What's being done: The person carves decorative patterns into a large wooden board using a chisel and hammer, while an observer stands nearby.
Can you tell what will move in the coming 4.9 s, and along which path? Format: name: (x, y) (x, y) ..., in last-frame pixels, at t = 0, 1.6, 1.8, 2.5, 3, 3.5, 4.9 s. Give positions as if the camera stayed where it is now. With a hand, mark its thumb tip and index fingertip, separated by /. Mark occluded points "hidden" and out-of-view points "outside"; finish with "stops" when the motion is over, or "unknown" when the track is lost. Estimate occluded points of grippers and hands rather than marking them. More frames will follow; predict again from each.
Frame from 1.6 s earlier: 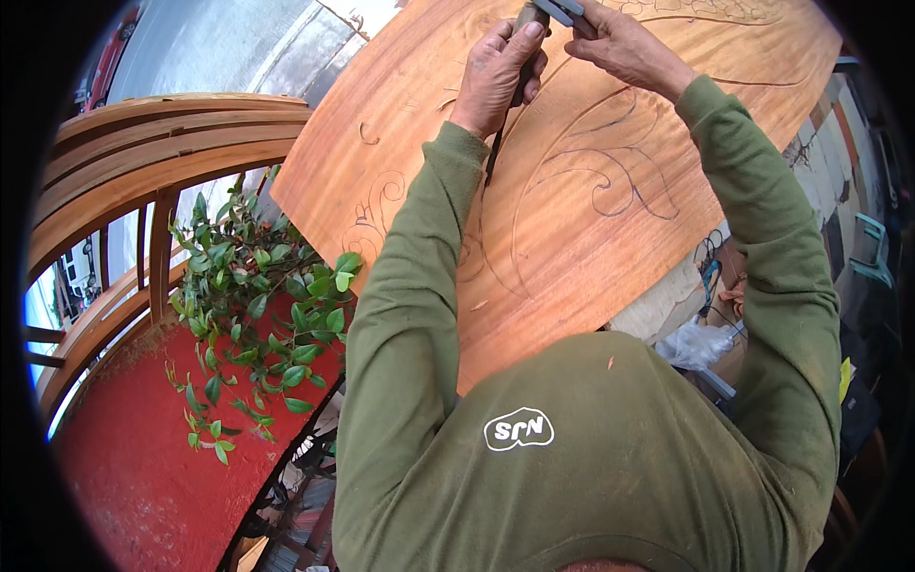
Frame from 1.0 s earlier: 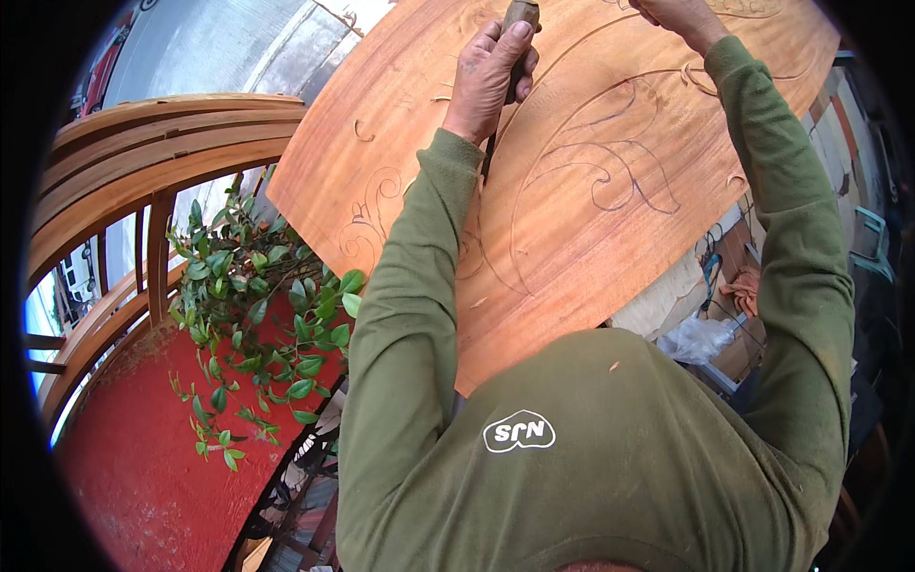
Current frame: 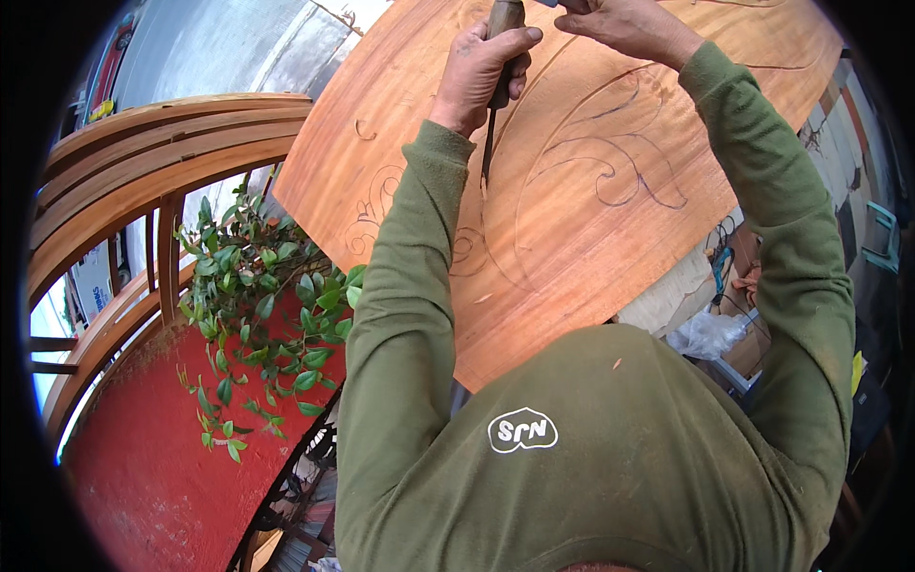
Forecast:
wooden-handled chisel: (497, 92) (481, 108) (477, 111) (473, 118) (469, 123) hidden (466, 139)
claw hammer with wooden handle: (575, 6) (527, 10) (524, 10) (508, 13) outside hidden hidden
left hand: (552, 36)/(534, 37) (514, 41)/(501, 47) (508, 48)/(495, 53) (502, 51)/(487, 56) (494, 57)/(481, 59) unknown
right hand: (567, 15)/outside (542, 21)/outside outside (522, 37)/outside (521, 20)/outside outside outside

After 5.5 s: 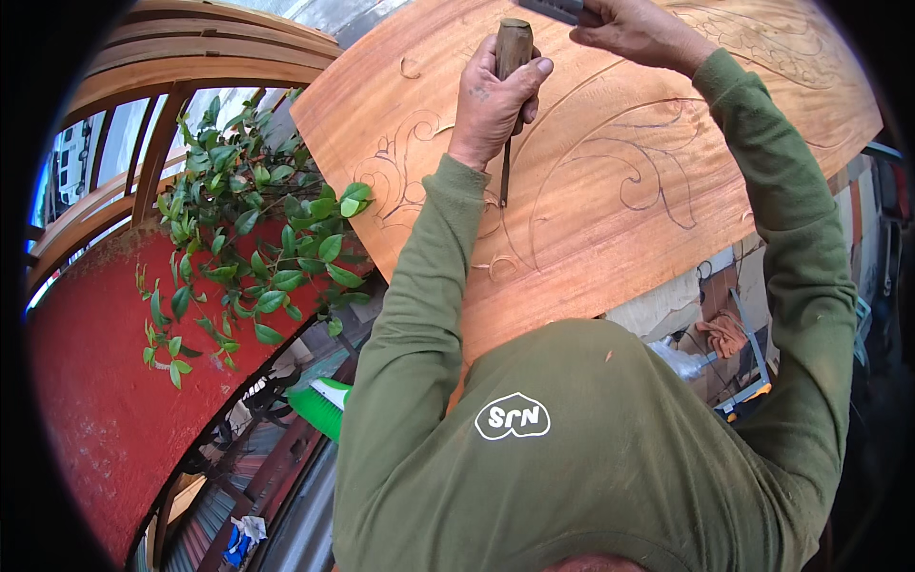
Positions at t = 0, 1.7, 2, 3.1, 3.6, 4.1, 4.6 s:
wooden-handled chisel: (512, 114) (479, 133) (477, 131) (490, 323) (425, 290) (403, 293) (395, 291)
claw hammer with wooden handle: (575, 13) (497, 35) (493, 44) (669, 213) stops
left hand: (551, 63)/(534, 55) (512, 69)/(499, 68) (490, 68)/(480, 68) (528, 317)/(536, 281) (470, 263)/(440, 236) (432, 248)/(401, 236) (412, 240)/(381, 237)
right hand: (571, 25)/outside (528, 40)/outside (502, 56)/(457, 15) (673, 240)/(686, 203) (647, 328)/(663, 309) unknown

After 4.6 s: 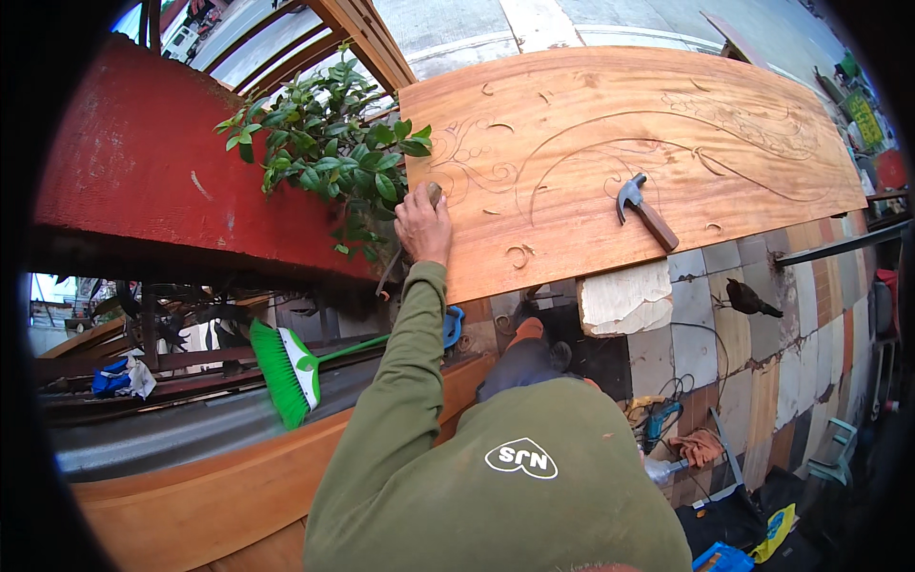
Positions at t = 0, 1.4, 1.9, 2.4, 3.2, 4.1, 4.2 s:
wooden-handled chisel: (410, 236) (404, 207) (402, 205) stops
left hand: (444, 199)/(423, 186) (421, 194)/(399, 193) (419, 194)/(394, 191) stops

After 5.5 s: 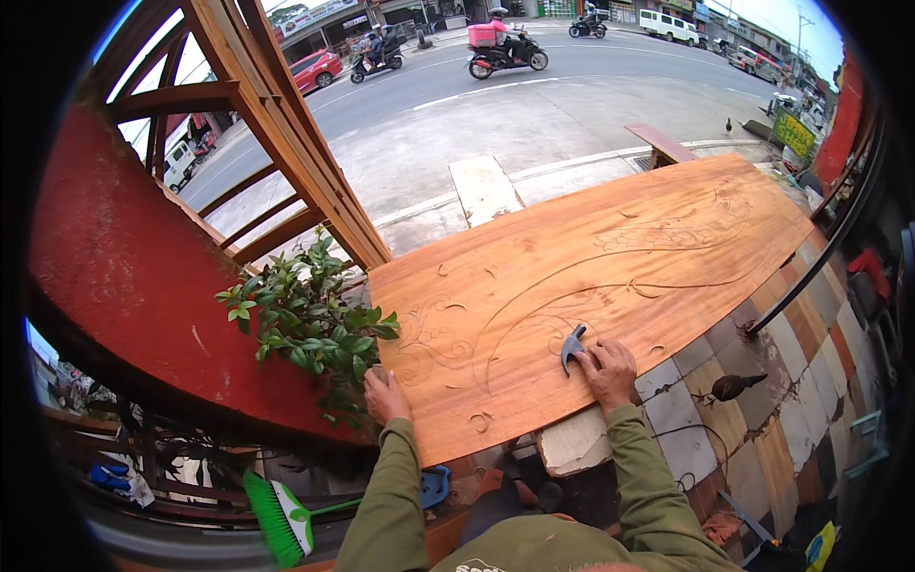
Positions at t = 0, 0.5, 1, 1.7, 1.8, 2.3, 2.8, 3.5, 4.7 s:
wooden-handled chisel: (380, 380) (377, 371) (376, 377) (393, 380) (422, 379) (491, 402) (499, 419) (497, 427) (425, 377)
claw hammer with wooden handle: (585, 355) (583, 346) (583, 351) (580, 362) (575, 371) (563, 407) (570, 428) (570, 430) (623, 433)
left hand: (391, 372)/(372, 370) (389, 363)/(370, 362) (388, 367)/(369, 366) (402, 369)/(385, 362) (435, 370)/(420, 358) (526, 407)/(517, 383) (532, 425)/(526, 398) (534, 432)/(525, 400) (414, 349)/(420, 340)
right hand: (580, 354)/(594, 346) (580, 358)/(591, 332) (583, 366)/(593, 336) (581, 362)/(576, 364) (579, 368)/(568, 367) (549, 425)/(546, 397) (525, 431)/(542, 421) (527, 434)/(542, 423) (594, 440)/(599, 438)

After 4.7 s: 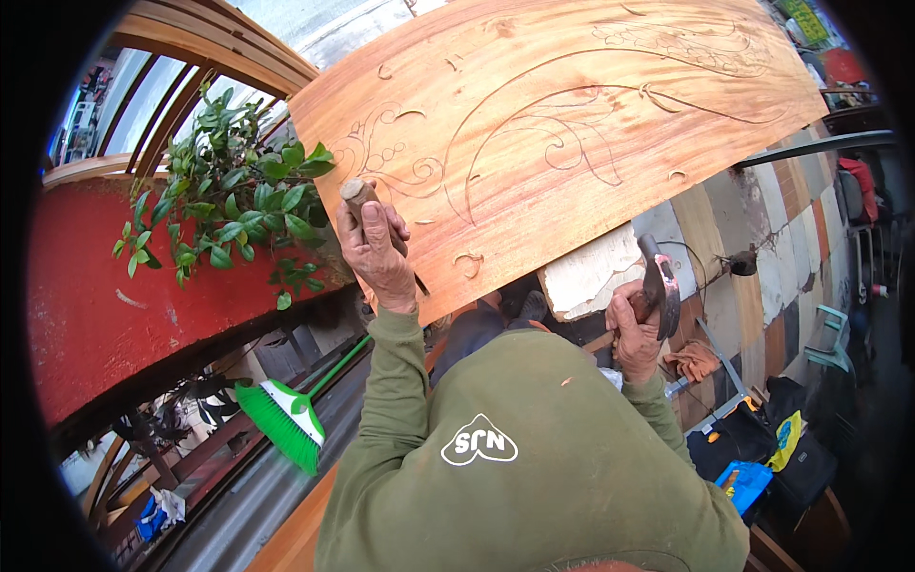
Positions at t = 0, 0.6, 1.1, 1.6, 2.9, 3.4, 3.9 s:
wooden-handled chisel: (389, 237) (409, 209) (405, 192) (413, 114) (439, 107) (427, 115) (435, 115)
claw hammer with wooden handle: (652, 293) (590, 253) (590, 234) (608, 208) outside hidden hidden
left hand: (365, 204)/(371, 184) (387, 164)/(406, 161) (380, 139)/(395, 143) (394, 53)/(419, 61) (445, 41)/(448, 54) (434, 56)/(434, 65) (442, 59)/(442, 66)
right hand: (617, 297)/(622, 293) (566, 262)/(591, 225) (570, 249)/(580, 205) (591, 221)/(597, 217) outside outside outside

